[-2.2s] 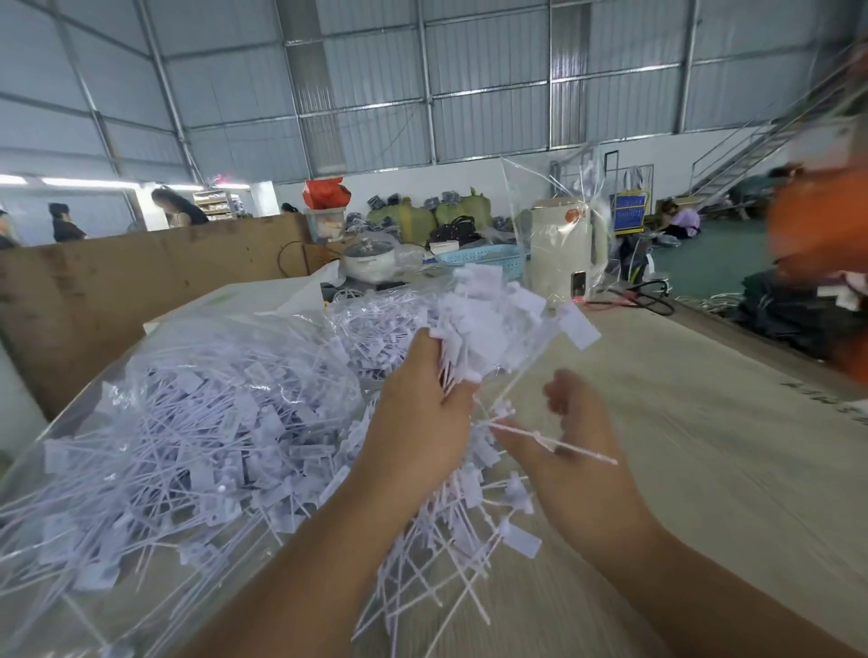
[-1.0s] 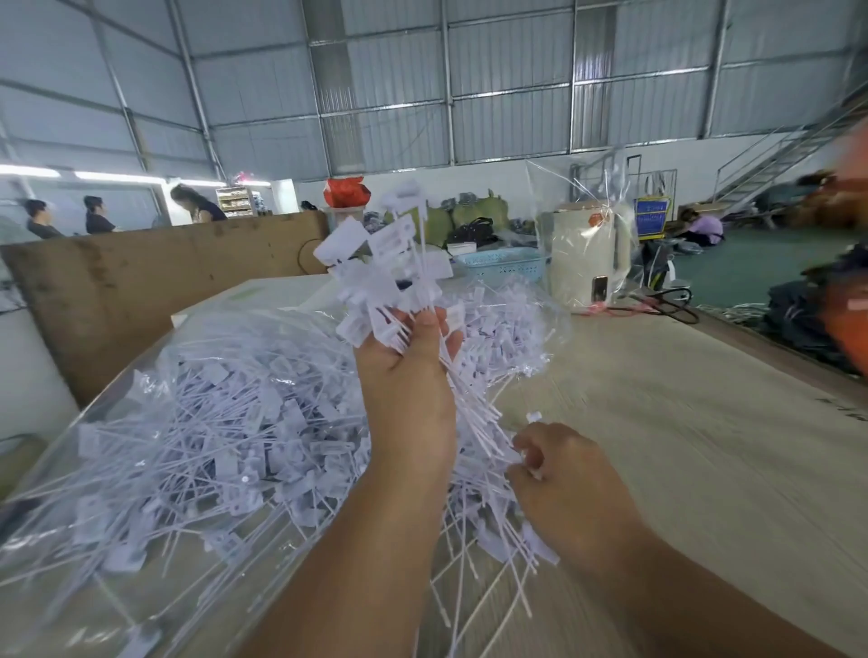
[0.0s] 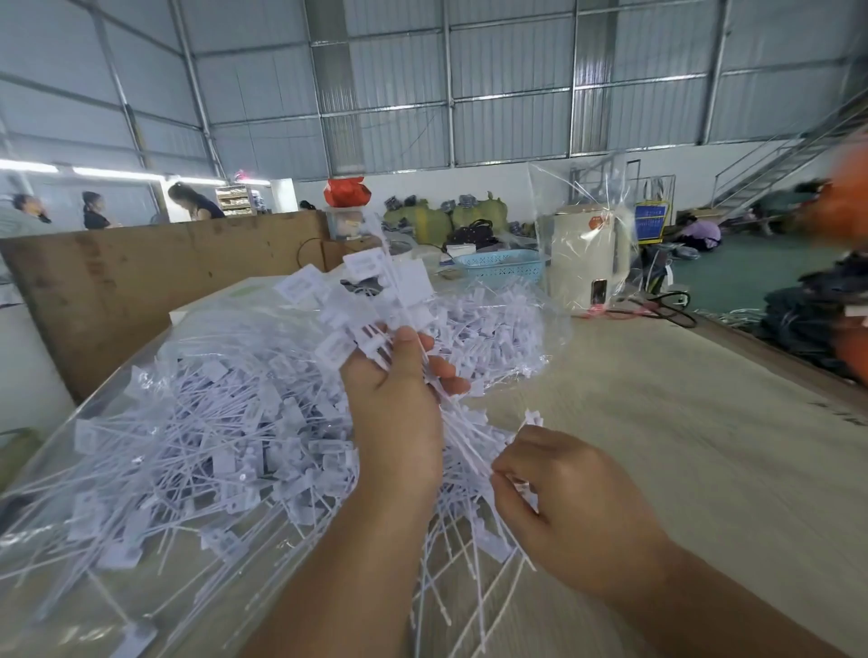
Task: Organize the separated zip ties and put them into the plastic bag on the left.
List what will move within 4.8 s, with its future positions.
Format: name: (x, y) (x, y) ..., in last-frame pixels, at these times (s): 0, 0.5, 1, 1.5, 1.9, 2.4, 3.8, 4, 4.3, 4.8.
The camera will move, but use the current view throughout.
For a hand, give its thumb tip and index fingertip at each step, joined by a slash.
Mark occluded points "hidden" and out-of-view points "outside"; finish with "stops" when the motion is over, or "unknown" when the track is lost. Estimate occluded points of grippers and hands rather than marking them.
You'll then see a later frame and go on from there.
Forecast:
bunch of white zip ties: (407, 350) (434, 365) (511, 384) (491, 385) (539, 416) (580, 428) (541, 430) (535, 426) (520, 420) (474, 459)
left hand: (401, 326)/(424, 328) (479, 319)/(468, 373) (551, 421)/(539, 416) (545, 360)/(523, 422) (593, 451)/(598, 467) (633, 518)/(639, 449) (585, 410)/(544, 376) (580, 426)/(538, 379) (553, 398)/(520, 350) (495, 429)/(457, 404)
right hand: (501, 471)/(509, 492) (478, 519)/(464, 437) (504, 434)/(491, 461) (513, 494)/(494, 417) (546, 488)/(516, 379) (528, 432)/(566, 358) unknown

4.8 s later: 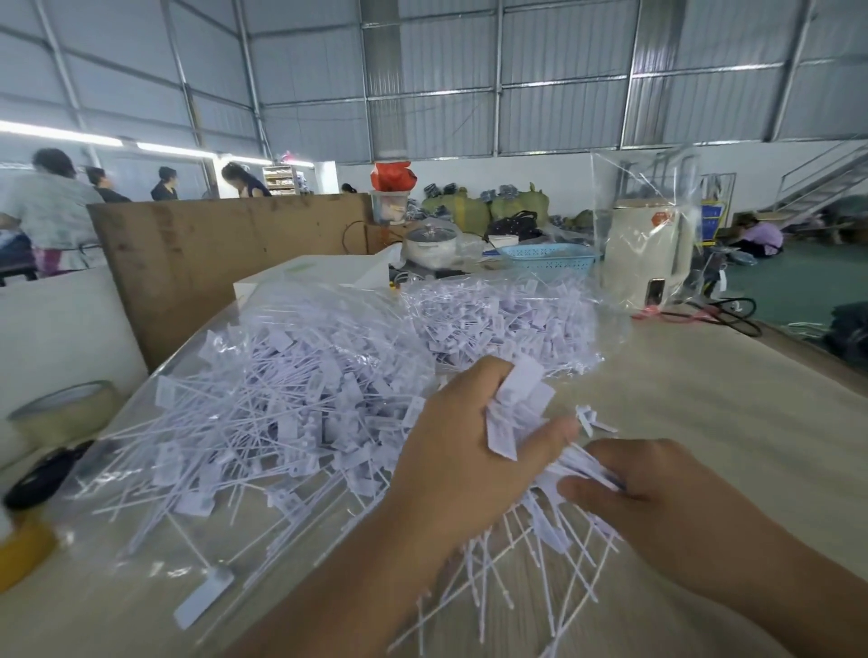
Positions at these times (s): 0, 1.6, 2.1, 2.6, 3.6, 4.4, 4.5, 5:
clear plastic bag of zip ties: (285, 393) (273, 363) (284, 360) (299, 367) (295, 375) stops
left hand: (580, 419)/(536, 391) (241, 356)/(255, 360) (254, 367)/(265, 368) (272, 408)/(266, 376) (223, 393)/(222, 345) (173, 479)/(156, 450) (173, 461)/(165, 447) (137, 432)/(134, 463)
right hand: (553, 477)/(615, 507) (222, 387)/(201, 428) unknown

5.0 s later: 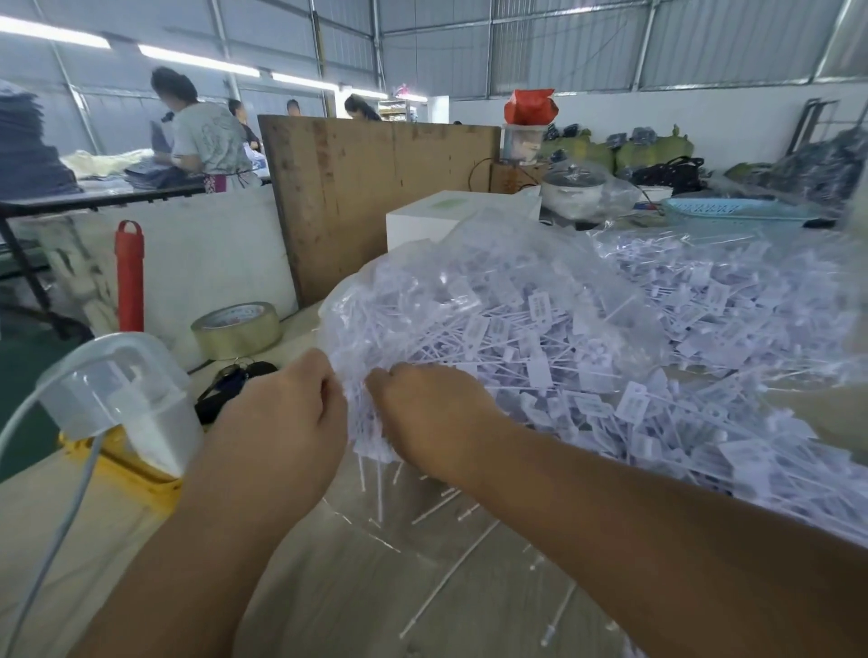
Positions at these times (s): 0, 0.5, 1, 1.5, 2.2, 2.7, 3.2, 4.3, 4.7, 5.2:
clear plastic bag of zip ties: (472, 332) (475, 336) (474, 344) (472, 342) (497, 356) stops
left hand: (334, 374)/(330, 408) (313, 462)/(335, 396) (331, 512)/(323, 394) (378, 526)/(363, 395) outside outside outside outside outside outside
right hand: (396, 403)/(382, 388) (389, 447)/(386, 426) (379, 494)/(397, 463) (446, 480)/(447, 446) outside outside outside outside outside outside

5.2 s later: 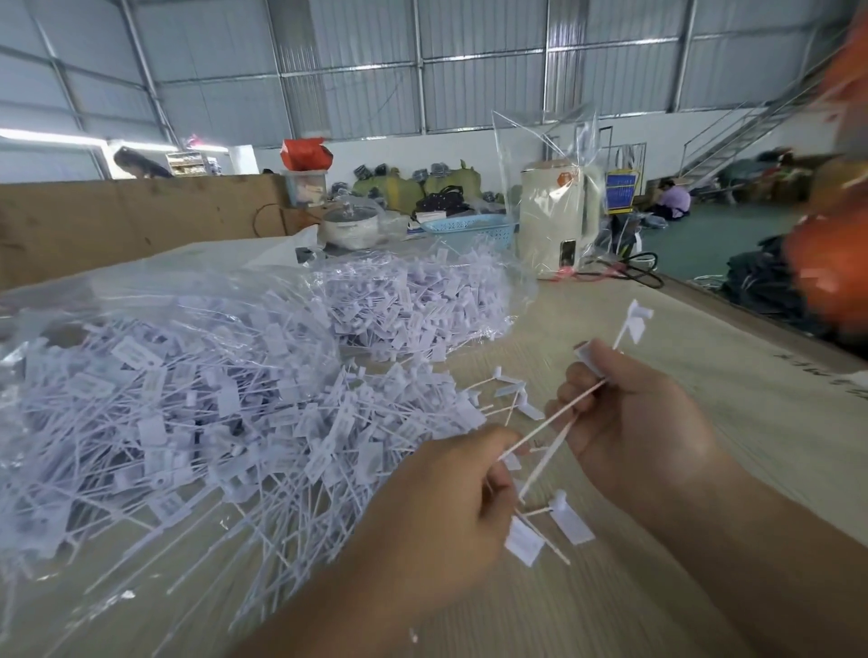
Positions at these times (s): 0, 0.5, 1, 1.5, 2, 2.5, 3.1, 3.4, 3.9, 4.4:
bunch of white zip ties: (601, 373) (628, 369) (555, 386) (508, 397) (507, 400) (513, 392) (521, 469) (517, 466) (535, 405) (519, 415)
left hand: (521, 486)/(540, 440) (485, 482)/(488, 399) (425, 383)/(412, 344) (487, 406)/(509, 385) (504, 392)/(488, 337) (510, 372)/(499, 307) (469, 469)/(485, 471) (494, 489)/(488, 485) (495, 519)/(465, 522) (484, 518)/(519, 514)
right hand: (577, 344)/(583, 354) (603, 344)/(604, 351) (523, 385)/(533, 413) (487, 395)/(466, 418) (506, 460)/(461, 399) (459, 394)/(461, 409) (517, 521)/(554, 510) (491, 490)/(508, 458) (521, 415)/(518, 403) (484, 424)/(513, 401)

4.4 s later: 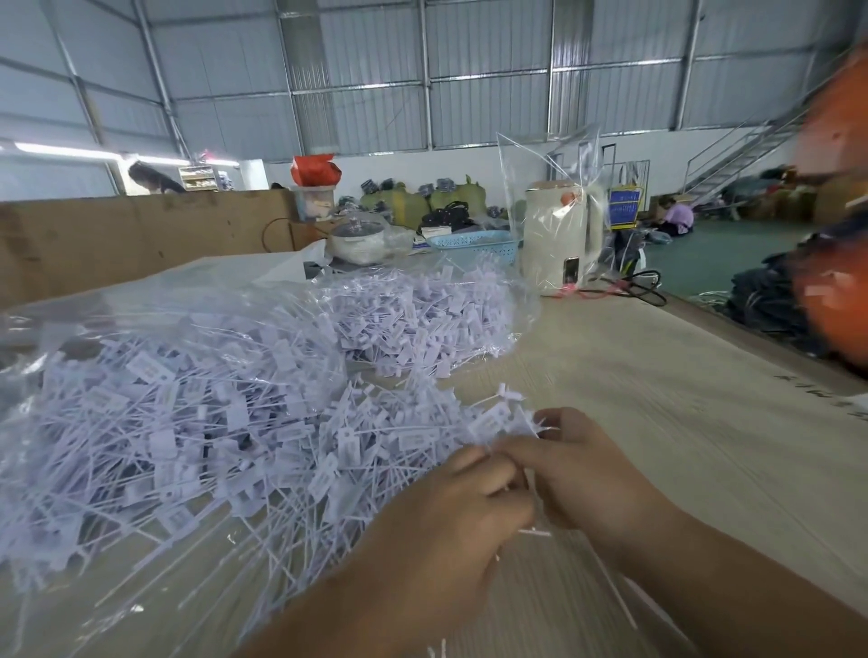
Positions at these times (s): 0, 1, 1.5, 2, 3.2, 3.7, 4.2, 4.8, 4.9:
bunch of white zip ties: (522, 434) (541, 428) (543, 428) (548, 423) (512, 435) (531, 439) (553, 427) (545, 444) (548, 442)
left hand: (488, 537)/(522, 534) (500, 481)/(476, 484) (502, 502)/(497, 492) (496, 440)/(467, 491) (576, 493)/(512, 457) (574, 496)/(560, 435) (528, 489)/(470, 385) (493, 476)/(514, 458) (468, 473)/(499, 473)
right hand: (488, 443)/(516, 420) (509, 435)/(516, 449) (478, 441)/(506, 455) (497, 441)/(490, 421) (465, 526)/(453, 509) unknown

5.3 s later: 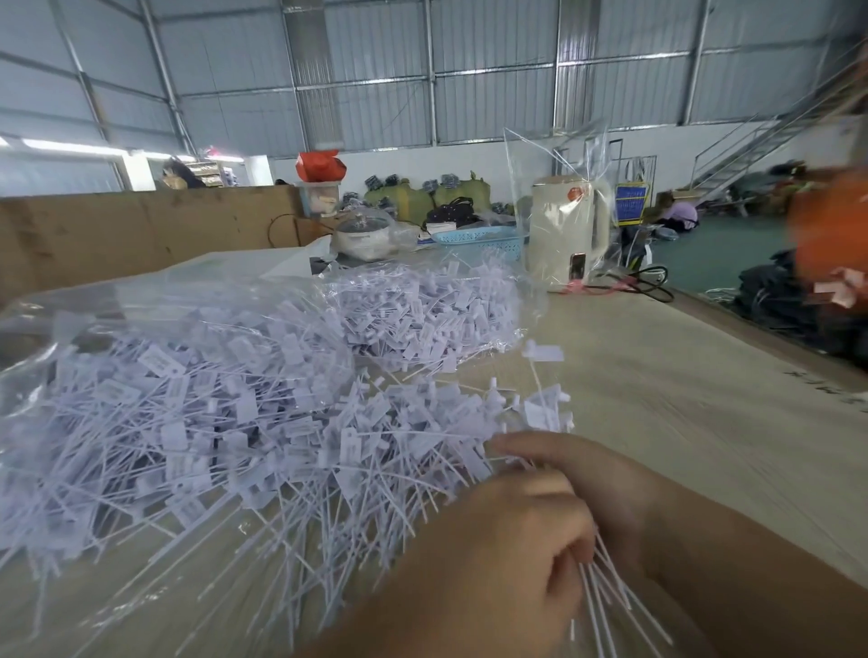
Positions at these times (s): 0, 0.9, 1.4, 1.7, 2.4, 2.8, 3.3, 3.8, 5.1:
left hand: (568, 543)/(594, 556) (455, 462)/(453, 465) (475, 435)/(472, 446) (499, 452)/(505, 436) (485, 448)/(502, 445) (455, 432)/(455, 441) (454, 440)/(480, 421) (465, 432)/(446, 427) (479, 446)/(448, 443)
right hand: (482, 448)/(500, 472) (495, 474)/(519, 497) (490, 460)/(497, 477) (486, 425)/(474, 465) (495, 441)/(474, 458) (486, 451)/(461, 453) (507, 442)/(487, 455) (505, 446)/(497, 449) (505, 496)/(503, 505)

